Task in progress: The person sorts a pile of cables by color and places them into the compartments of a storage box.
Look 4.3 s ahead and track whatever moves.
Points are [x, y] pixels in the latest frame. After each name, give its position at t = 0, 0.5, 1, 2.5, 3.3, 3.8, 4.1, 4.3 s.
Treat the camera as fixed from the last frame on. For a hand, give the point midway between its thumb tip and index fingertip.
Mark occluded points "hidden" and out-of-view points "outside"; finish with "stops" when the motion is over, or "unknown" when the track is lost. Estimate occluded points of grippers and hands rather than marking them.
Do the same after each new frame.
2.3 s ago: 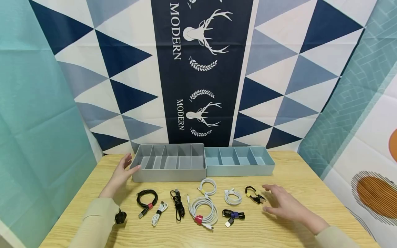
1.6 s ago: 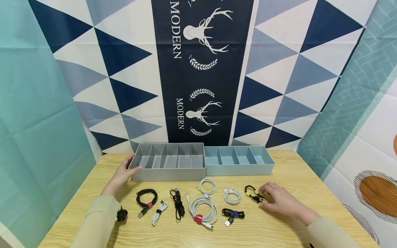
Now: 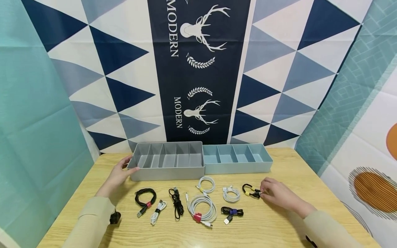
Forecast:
black cable with yellow tie: [251, 192] [251, 190] [252, 190] [250, 164] [242, 149] [235, 143] [231, 141] [229, 141]
right hand: [268, 194] [267, 191] [267, 187] [264, 161] [254, 146] [247, 139] [243, 137] [240, 136]

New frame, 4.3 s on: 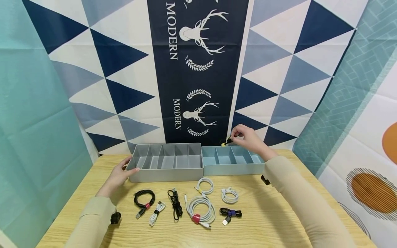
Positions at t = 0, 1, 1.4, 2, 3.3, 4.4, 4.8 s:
black cable with yellow tie: [228, 142] [213, 145] [212, 149] [211, 155] [210, 159] stops
right hand: [238, 138] [224, 142] [222, 147] [221, 152] [221, 154] [230, 147] [230, 145]

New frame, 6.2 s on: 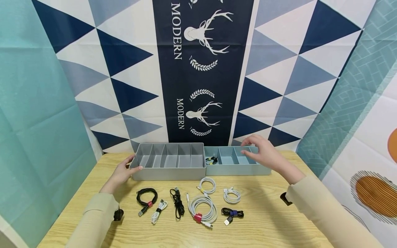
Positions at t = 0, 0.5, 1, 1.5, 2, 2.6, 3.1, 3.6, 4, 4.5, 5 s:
black cable with blue tie: [233, 214] [233, 214] [233, 214] [233, 214] [233, 214] [233, 214] [233, 214] [232, 213] [232, 213] [234, 212] [240, 208]
right hand: [248, 150] [250, 160] [248, 171] [245, 185] [245, 193] [243, 202] [243, 209] [244, 214] [245, 214] [246, 208] [248, 204]

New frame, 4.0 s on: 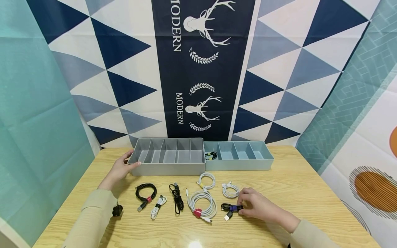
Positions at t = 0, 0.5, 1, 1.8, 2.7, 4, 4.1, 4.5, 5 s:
black cable with blue tie: [232, 209] [234, 208] [239, 204] [242, 193] [243, 175] [241, 151] [241, 149] [239, 146] [238, 142]
right hand: [245, 210] [246, 205] [248, 200] [250, 190] [251, 173] [250, 147] [250, 146] [248, 143] [248, 140]

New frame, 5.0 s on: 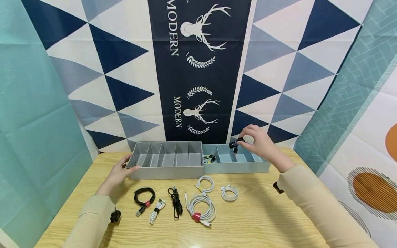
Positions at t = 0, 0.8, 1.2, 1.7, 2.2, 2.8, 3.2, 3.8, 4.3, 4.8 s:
black cable with blue tie: [236, 144] [233, 143] [232, 144] [232, 149] [231, 152] [232, 154] stops
right hand: [245, 142] [242, 141] [242, 141] [241, 145] [240, 148] [240, 151] [239, 152] [238, 153] [238, 153] [241, 150]

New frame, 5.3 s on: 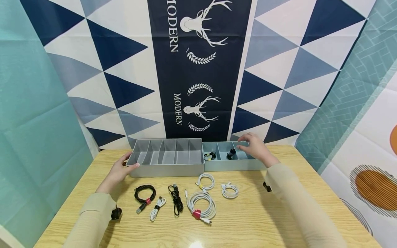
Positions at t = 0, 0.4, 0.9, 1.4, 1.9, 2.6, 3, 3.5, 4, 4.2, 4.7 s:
right hand: [244, 144] [243, 143] [241, 141] [239, 139] [235, 142] [226, 150] [217, 157] [207, 167] [197, 176] [194, 179] [189, 189]

